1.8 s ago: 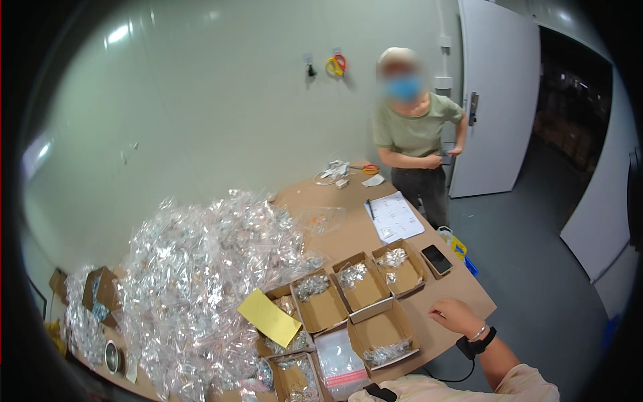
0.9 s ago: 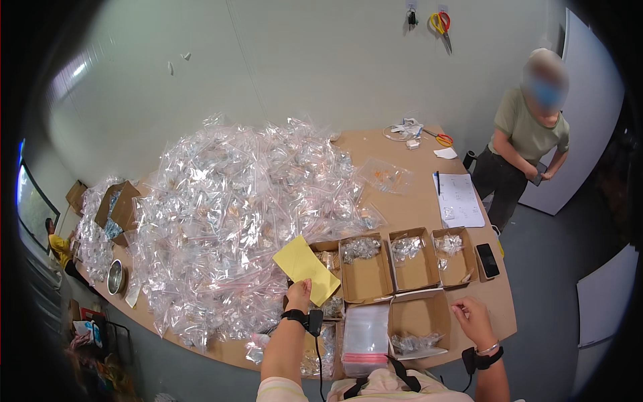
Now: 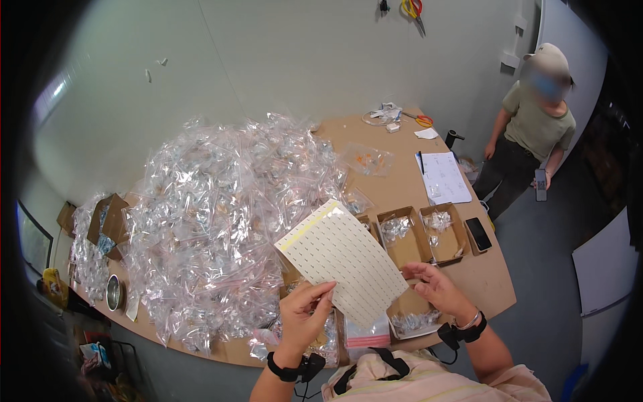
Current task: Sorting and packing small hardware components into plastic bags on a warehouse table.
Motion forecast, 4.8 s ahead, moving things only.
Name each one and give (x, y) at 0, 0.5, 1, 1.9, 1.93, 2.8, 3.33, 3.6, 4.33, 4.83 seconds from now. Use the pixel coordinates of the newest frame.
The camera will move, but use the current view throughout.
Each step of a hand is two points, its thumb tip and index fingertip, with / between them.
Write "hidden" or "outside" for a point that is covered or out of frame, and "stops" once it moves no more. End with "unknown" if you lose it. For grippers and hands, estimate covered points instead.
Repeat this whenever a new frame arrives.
yellow-backed label sheet: (342, 261) (363, 277) (377, 326) outside outside (238, 313) hidden hidden hidden hidden
left hand: (328, 295)/(331, 283) (342, 314)/(350, 304) (322, 330)/(316, 314) outside outside (241, 322)/(242, 321) (284, 376)/(285, 368) outside/(269, 396) outside (267, 398)/(267, 391)
right hand: (415, 287)/(406, 270) (412, 298)/(409, 294) (418, 304)/(417, 300) (366, 333)/(366, 330) (356, 342)/(356, 338) (308, 386)/(311, 383) (315, 388)/(317, 384) (349, 379)/(353, 375) (444, 365)/(443, 355) (435, 315)/(435, 314)

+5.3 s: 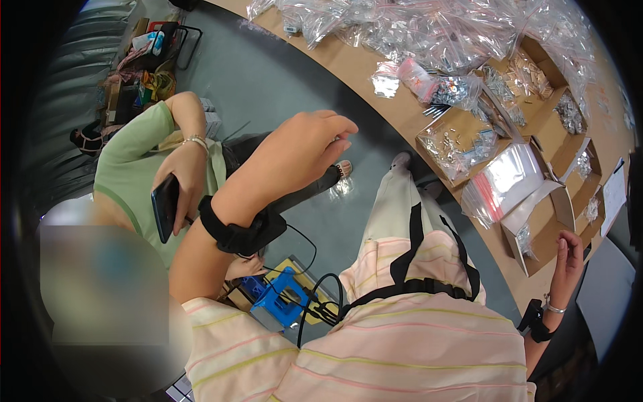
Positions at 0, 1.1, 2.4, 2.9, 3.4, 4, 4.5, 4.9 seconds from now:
left hand: (344, 141)/(353, 131) (385, 78)/(389, 71) (448, 197)/(460, 195) (495, 132)/(503, 127) (446, 115)/(452, 105) (450, 128)/(458, 123) (470, 172)/(481, 164) (447, 217)/(467, 203)
right hand: (564, 243)/(562, 236) (587, 255)/(592, 246) unknown

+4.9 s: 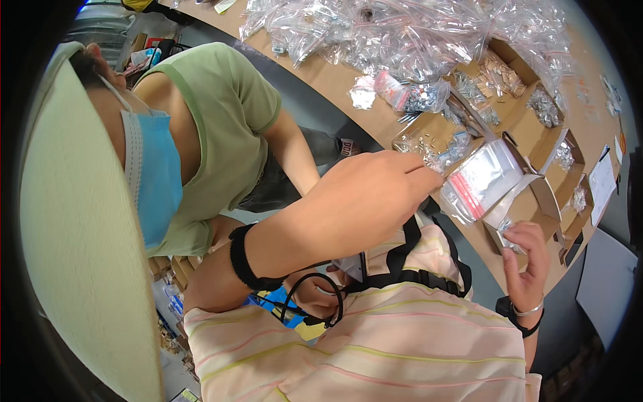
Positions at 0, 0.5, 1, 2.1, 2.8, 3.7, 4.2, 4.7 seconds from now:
left hand: (410, 197)/(428, 183) (390, 203)/(410, 188) (397, 191)/(414, 182) (386, 178)/(403, 169) (423, 190)/(433, 187) (347, 109)/(352, 99) outside (359, 100)/(349, 87)
right hand: (503, 251)/(510, 237) (486, 235)/(488, 224) (515, 223)/(517, 212) (547, 225)/(551, 214) (507, 241)/(508, 238) (472, 205)/(485, 188) unknown

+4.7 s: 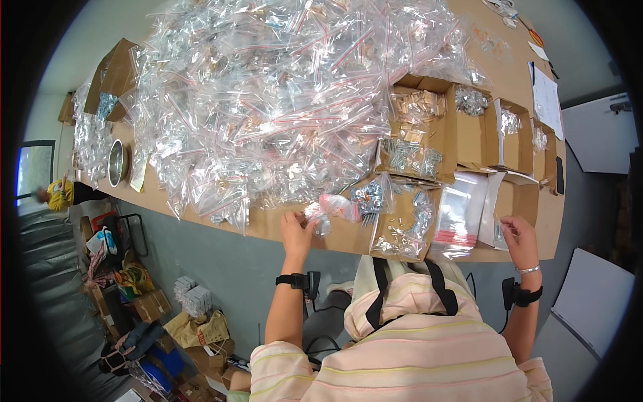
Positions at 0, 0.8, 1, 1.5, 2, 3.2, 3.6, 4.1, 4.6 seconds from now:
stack of small red-striped zip bags: (340, 208) (340, 208) (340, 208) (340, 208) (340, 208) (323, 210) (325, 211) (298, 230) (277, 219)
bag of blue and silver components: (372, 197) (372, 197) (372, 197) (372, 197) (368, 196) (367, 199) (367, 197) (353, 200) (353, 193)
left hand: (315, 222)/(299, 216) (321, 223)/(310, 217) (319, 221)/(305, 213) (319, 215)/(307, 207) (307, 220)/(301, 215) (353, 222)/(343, 205) (324, 213)/(321, 201) (281, 218)/(289, 210) (278, 225)/(281, 220)
right hand: (504, 228)/(504, 222) (482, 221)/(480, 213) (485, 219)/(483, 211) (441, 215)/(436, 208) (384, 199)/(383, 190) (385, 193)/(382, 187) (392, 189)/(391, 183) (384, 195)/(380, 199) (350, 215)/(347, 215)

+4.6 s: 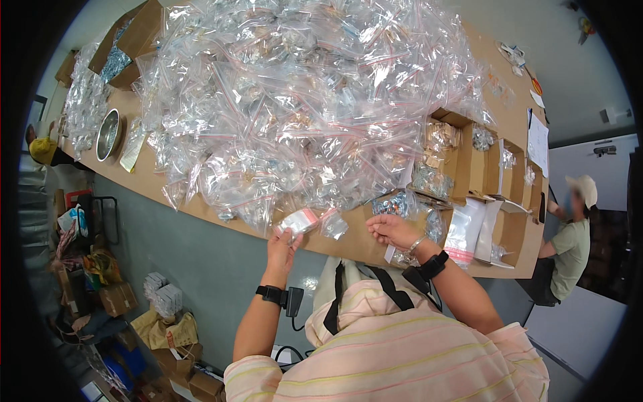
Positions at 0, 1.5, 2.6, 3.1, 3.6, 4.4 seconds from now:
left hand: (294, 229)/(295, 224) (312, 221)/(318, 211) (334, 223)/(318, 226) (386, 228)/(373, 217) (406, 239)/(398, 228) (421, 260)/(425, 240)
right hand: (372, 226)/(366, 226) (366, 199)/(368, 195) (377, 194)/(377, 199) (379, 229)/(379, 222) (400, 248)/(400, 240) (418, 268)/(418, 250)

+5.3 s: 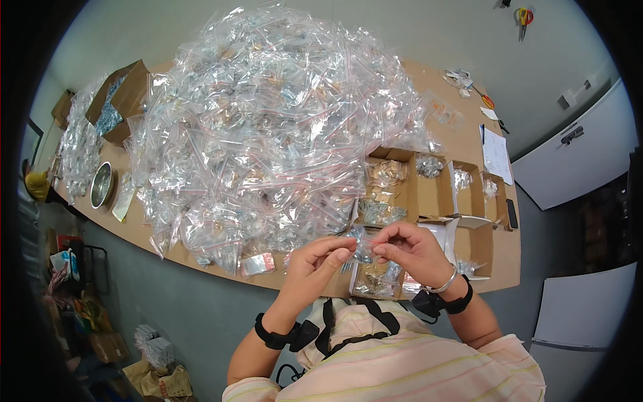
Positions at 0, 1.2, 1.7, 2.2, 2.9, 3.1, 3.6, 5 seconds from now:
bag of blue and silver components: (353, 240) (353, 240) (353, 240) (345, 244) (346, 246) (339, 245) (321, 249) (325, 240)
small clear zip bag: (362, 246) (385, 266) (295, 261) stops
left hand: (350, 256)/(354, 242) (370, 274)/(369, 260) (299, 283)/(297, 277) (294, 270)/(285, 265) (345, 264)/(335, 240) (339, 261)/(331, 241) (328, 262)/(321, 252) (325, 261)/(311, 251)
right hand: (379, 252)/(374, 241) (392, 270)/(396, 266) (452, 215)/(458, 206) (359, 244)/(364, 242) (355, 249)/(356, 236) (342, 251)/(343, 238) (330, 251)/(324, 238) (347, 255)/(347, 252)

